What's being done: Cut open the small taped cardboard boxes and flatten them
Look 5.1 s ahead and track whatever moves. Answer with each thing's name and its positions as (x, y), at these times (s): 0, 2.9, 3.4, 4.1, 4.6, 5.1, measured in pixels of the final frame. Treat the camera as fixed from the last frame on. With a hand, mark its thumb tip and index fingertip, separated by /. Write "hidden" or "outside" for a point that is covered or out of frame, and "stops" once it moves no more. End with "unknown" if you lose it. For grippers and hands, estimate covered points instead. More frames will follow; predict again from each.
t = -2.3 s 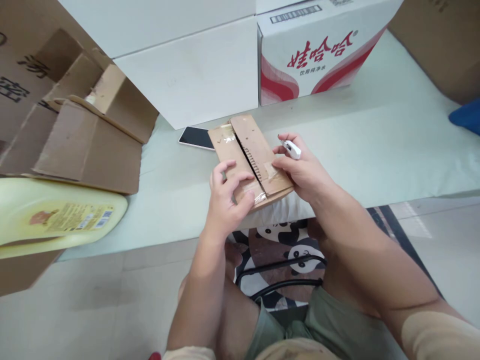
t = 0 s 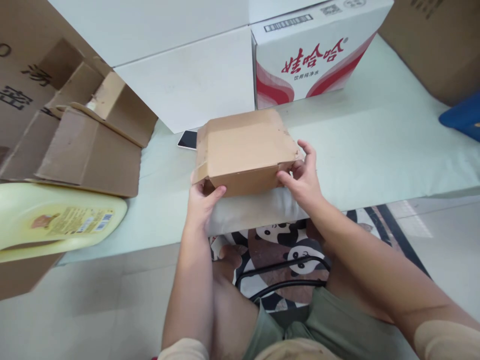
small taped cardboard box: (245, 152) (225, 176) (439, 76) (373, 57) stops
small cardboard box with clear tape: (86, 148) (86, 148) (86, 148) (86, 148) (86, 148) (124, 158)

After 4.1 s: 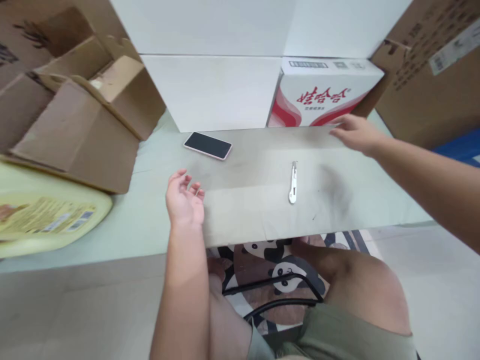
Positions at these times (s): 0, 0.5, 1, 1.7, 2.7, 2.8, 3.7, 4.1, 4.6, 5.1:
white utility knife: (293, 183) (293, 183) (293, 183) (293, 183) (293, 183) (293, 183) (297, 181) (341, 171) (363, 215) (313, 216)
small cardboard box with clear tape: (71, 138) (71, 138) (120, 149) (270, 210) (263, 166) (265, 175) (247, 182) (259, 181) (263, 178) (261, 176)
left hand: (186, 176)/(183, 171) (106, 211)/(112, 212) (92, 219)/(91, 226) (219, 180)/(228, 183) unknown
right hand: (331, 129)/(331, 124) (84, 177)/(74, 181) (128, 159)/(136, 169) (297, 210)/(303, 185) (302, 221)/(287, 199) (300, 208)/(288, 192) (291, 193)/(288, 190) (324, 180)/(316, 169) (331, 208)/(308, 194) (291, 200)/(284, 194)

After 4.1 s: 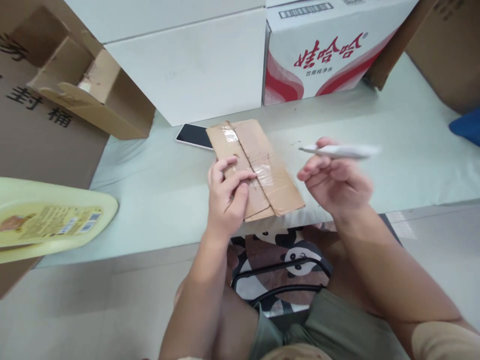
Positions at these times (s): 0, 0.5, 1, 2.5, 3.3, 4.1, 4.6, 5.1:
white utility knife: (341, 151) (354, 213) (300, 210) (318, 228) (362, 188) (299, 188) (305, 203) (305, 203)
small cardboard box with clear tape: (253, 170) (256, 167) (253, 165) (257, 166) (264, 169) (241, 164) (232, 153) (251, 153)
left hand: (242, 182)/(253, 178) (254, 185)/(264, 176) (254, 187)/(262, 176) (254, 189)/(263, 179) (252, 191)/(268, 178) (226, 188)/(241, 183) (220, 179)/(221, 174) (214, 174)/(211, 173)
right hand: (320, 164)/(311, 151) (313, 205)/(293, 186) (277, 192)/(270, 186) (288, 196)/(284, 206) (310, 178)/(310, 168) (293, 192)/(277, 177) (286, 189)/(274, 175) (309, 163)/(295, 158)

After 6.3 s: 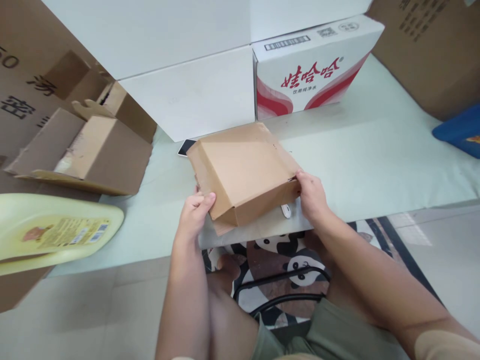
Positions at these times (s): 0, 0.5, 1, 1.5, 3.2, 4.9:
small cardboard box with clear tape: (244, 175) (244, 182) (239, 202) (219, 186) (431, 95) (370, 75)
small cardboard box with torn patch: (94, 155) (94, 155) (94, 155) (94, 155) (94, 155) (129, 187)
left hand: (213, 194)/(212, 210) (202, 196)/(203, 201) unknown
right hand: (295, 169)/(296, 186) (300, 172)/(301, 176) (301, 174)/(301, 177) (291, 174)/(299, 163) (461, 193)/(433, 200) (139, 196)/(142, 207)

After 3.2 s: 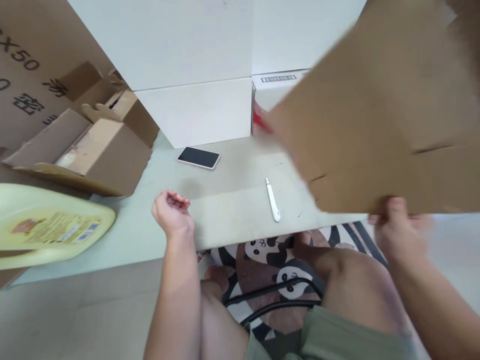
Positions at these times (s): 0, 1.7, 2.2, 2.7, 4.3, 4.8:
white utility knife: (272, 200) (272, 200) (272, 200) (272, 200) (272, 200) (270, 191)
small cardboard box with clear tape: (383, 125) (340, 110) stops
small cardboard box with torn patch: (94, 158) (128, 186) (189, 213) (201, 211) (218, 168) (223, 179)
left hand: (167, 193)/(171, 196) (44, 248)/(50, 249) unknown
right hand: (406, 195)/(391, 203) (146, 191)/(147, 201) (248, 237)/(241, 249) (269, 237)/(243, 221) (246, 217)/(232, 198) (262, 194)/(263, 186)

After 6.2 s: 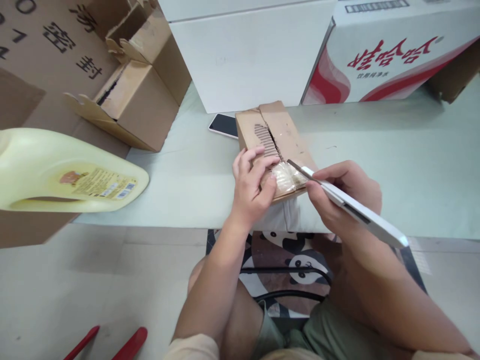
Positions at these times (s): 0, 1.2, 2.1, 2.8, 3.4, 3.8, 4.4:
white utility knife: (349, 204) (339, 208) (357, 221) (394, 226) (364, 216) (440, 228) (324, 180)
small cardboard box with torn patch: (274, 150) (279, 151) (282, 152) (283, 151) (282, 151) (283, 151) (286, 148)
left hand: (275, 175)/(278, 162) (273, 172)/(279, 163) (272, 171)/(277, 164) (271, 171)/(276, 163) (272, 170)/(276, 162) (271, 170)/(275, 162) (286, 184)/(275, 157)
right hand: (304, 183)/(313, 186) (308, 187)/(311, 194) (317, 198)/(318, 201) (334, 203)/(340, 207) (319, 195)/(323, 197) (359, 187)/(367, 196) (317, 174)/(315, 162)

